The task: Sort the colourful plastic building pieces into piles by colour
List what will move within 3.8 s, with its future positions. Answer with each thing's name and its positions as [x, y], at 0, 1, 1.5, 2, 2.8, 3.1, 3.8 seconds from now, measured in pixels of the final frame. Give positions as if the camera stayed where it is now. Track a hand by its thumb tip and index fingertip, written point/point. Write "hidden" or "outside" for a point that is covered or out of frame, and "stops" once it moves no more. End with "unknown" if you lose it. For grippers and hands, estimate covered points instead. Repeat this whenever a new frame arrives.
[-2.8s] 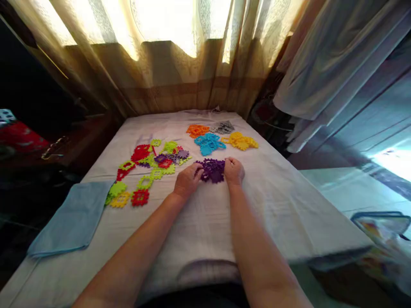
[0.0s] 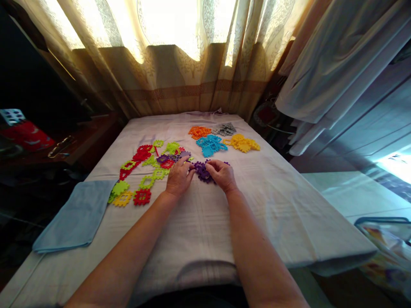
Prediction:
small purple piece: [198, 166] [229, 167] hidden hidden hidden hidden hidden
red square piece: [143, 197] [145, 193] [146, 191] [149, 183] [152, 180] stops
yellow square piece: [123, 199] [123, 199] hidden hidden hidden [145, 175] hidden
left hand: [193, 170]/[193, 169] [159, 183]/[157, 176] [155, 189]/[147, 178] [156, 180]/[149, 170] [157, 176]/[150, 167] [151, 169]/[142, 165] [145, 166]/[140, 162]
right hand: [205, 165]/[205, 166] [236, 161]/[234, 161] [235, 163]/[233, 163] [233, 163]/[231, 162] [230, 164]/[229, 163] [229, 161]/[228, 161] [189, 157]/[189, 150]

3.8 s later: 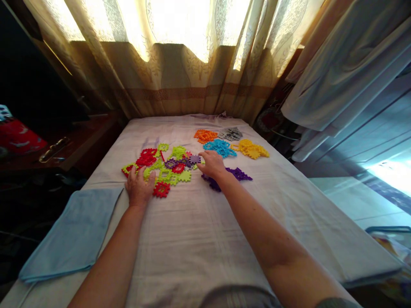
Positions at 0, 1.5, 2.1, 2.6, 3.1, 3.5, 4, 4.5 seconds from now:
solid purple square piece: [195, 159] [237, 173] [242, 180] stops
purple square frame piece: [170, 163] [170, 163] [170, 163] [168, 163] [166, 157] [205, 169] [215, 173] [225, 177]
left hand: [152, 172]/[145, 167] [152, 174]/[147, 168] [154, 175]/[152, 169] [170, 167]/[164, 161] [169, 162]/[163, 154] [207, 175]/[205, 164] [230, 181]/[227, 168] [180, 162]/[177, 156]
right hand: [199, 163]/[199, 155] [236, 177]/[243, 174] [254, 163]/[252, 165] [250, 163]/[248, 165] stops

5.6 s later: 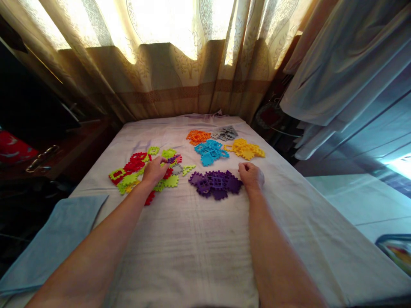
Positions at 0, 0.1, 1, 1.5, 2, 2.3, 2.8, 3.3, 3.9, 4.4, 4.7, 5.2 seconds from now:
pile of purple pieces: [216, 183] [216, 183] [221, 183] [240, 183] [269, 179] [270, 179] [264, 179] stops
grey piece: [177, 169] [177, 169] [177, 169] [177, 169] [177, 169] [177, 169] [177, 169] [176, 169] [197, 165] [219, 133] hidden hidden
left hand: [168, 165]/[167, 163] [174, 165]/[174, 163] [170, 192]/[173, 187] [168, 193]/[171, 188] [169, 193]/[173, 189] [169, 193]/[172, 189] [162, 188]/[165, 184] [162, 188]/[165, 183] [165, 190]/[170, 188] stops
right hand: [240, 164]/[239, 167] [240, 164]/[239, 167] [190, 185]/[191, 178] [210, 180]/[209, 175] [236, 171]/[236, 166] [236, 171]/[238, 164] [187, 173]/[187, 169] [177, 170]/[180, 166] [201, 164]/[198, 159] [220, 134]/[221, 132] [220, 147]/[220, 145] [233, 153]/[233, 150]

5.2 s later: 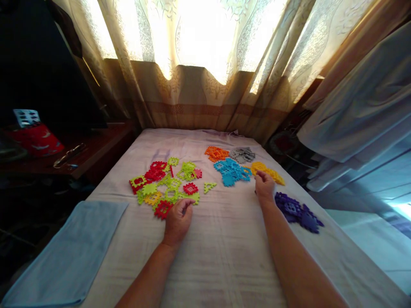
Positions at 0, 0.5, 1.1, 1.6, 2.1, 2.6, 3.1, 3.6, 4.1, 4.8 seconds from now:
left hand: [189, 205]/[193, 203] [190, 205]/[194, 203] [190, 205]/[194, 203] [193, 209]/[199, 206] [180, 209]/[171, 194] [165, 195]/[161, 186] [159, 174]/[157, 169] [172, 159]/[169, 155] [184, 178]/[185, 171] [170, 208]/[168, 194]
right hand: [256, 176]/[255, 172] [242, 174]/[243, 170] [244, 174]/[242, 168] [215, 200]/[211, 191] [215, 204]/[213, 196] [214, 205]/[212, 195] [212, 206]/[210, 194] [210, 208]/[208, 194] [209, 207]/[207, 194] [208, 207]/[206, 197]

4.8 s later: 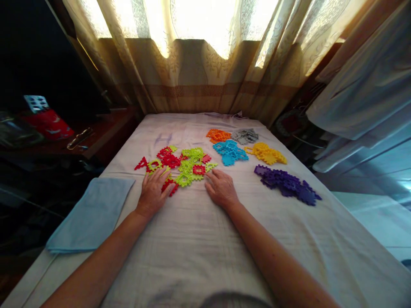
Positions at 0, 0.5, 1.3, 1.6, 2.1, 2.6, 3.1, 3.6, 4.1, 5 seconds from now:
solid lime green square piece: [166, 172] [166, 172] [166, 172] [166, 172] [166, 172] [166, 172] [166, 171] [189, 178] [202, 181] [224, 178]
lime green square frame piece: [184, 180] [184, 180] [184, 180] [182, 182] [201, 176] [217, 177] stops
left hand: [171, 183]/[170, 172] [156, 168]/[157, 160] [158, 169]/[159, 164] [158, 170]/[160, 165] [159, 171]/[159, 165] [163, 177]/[162, 168] [165, 175]/[161, 166] [189, 187]/[186, 169] [193, 191]/[191, 174] [170, 176]/[169, 180]
right hand: [207, 183]/[205, 174] [191, 183]/[191, 177] [184, 187]/[186, 182] [184, 188]/[184, 182] [207, 183]/[206, 178] [220, 183]/[220, 179] [219, 182]/[220, 178] [208, 182]/[205, 180] [207, 182]/[206, 174] [230, 176]/[230, 170]

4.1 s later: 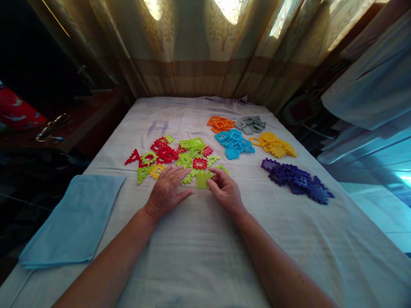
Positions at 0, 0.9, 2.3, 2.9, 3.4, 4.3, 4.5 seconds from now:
solid lime green square piece: [204, 179] [227, 174] [228, 174] [228, 174] [228, 174] hidden hidden
lime green frame piece: hidden [169, 180] [185, 180] [230, 165] [236, 172] stops
lime green square piece: hidden [197, 172] [197, 172] [197, 172] [197, 172] [202, 178] [203, 180]
left hand: [193, 191]/[191, 171] [166, 173]/[165, 177] [184, 182]/[184, 179] [185, 183]/[185, 178] [184, 186]/[179, 172] [184, 187]/[183, 179] [184, 187]/[183, 179]
right hand: [209, 180]/[208, 171] [235, 171]/[234, 165] [199, 190]/[197, 181] [237, 166]/[233, 165] [244, 170]/[240, 170] [230, 173]/[224, 173] [209, 187]/[208, 176]

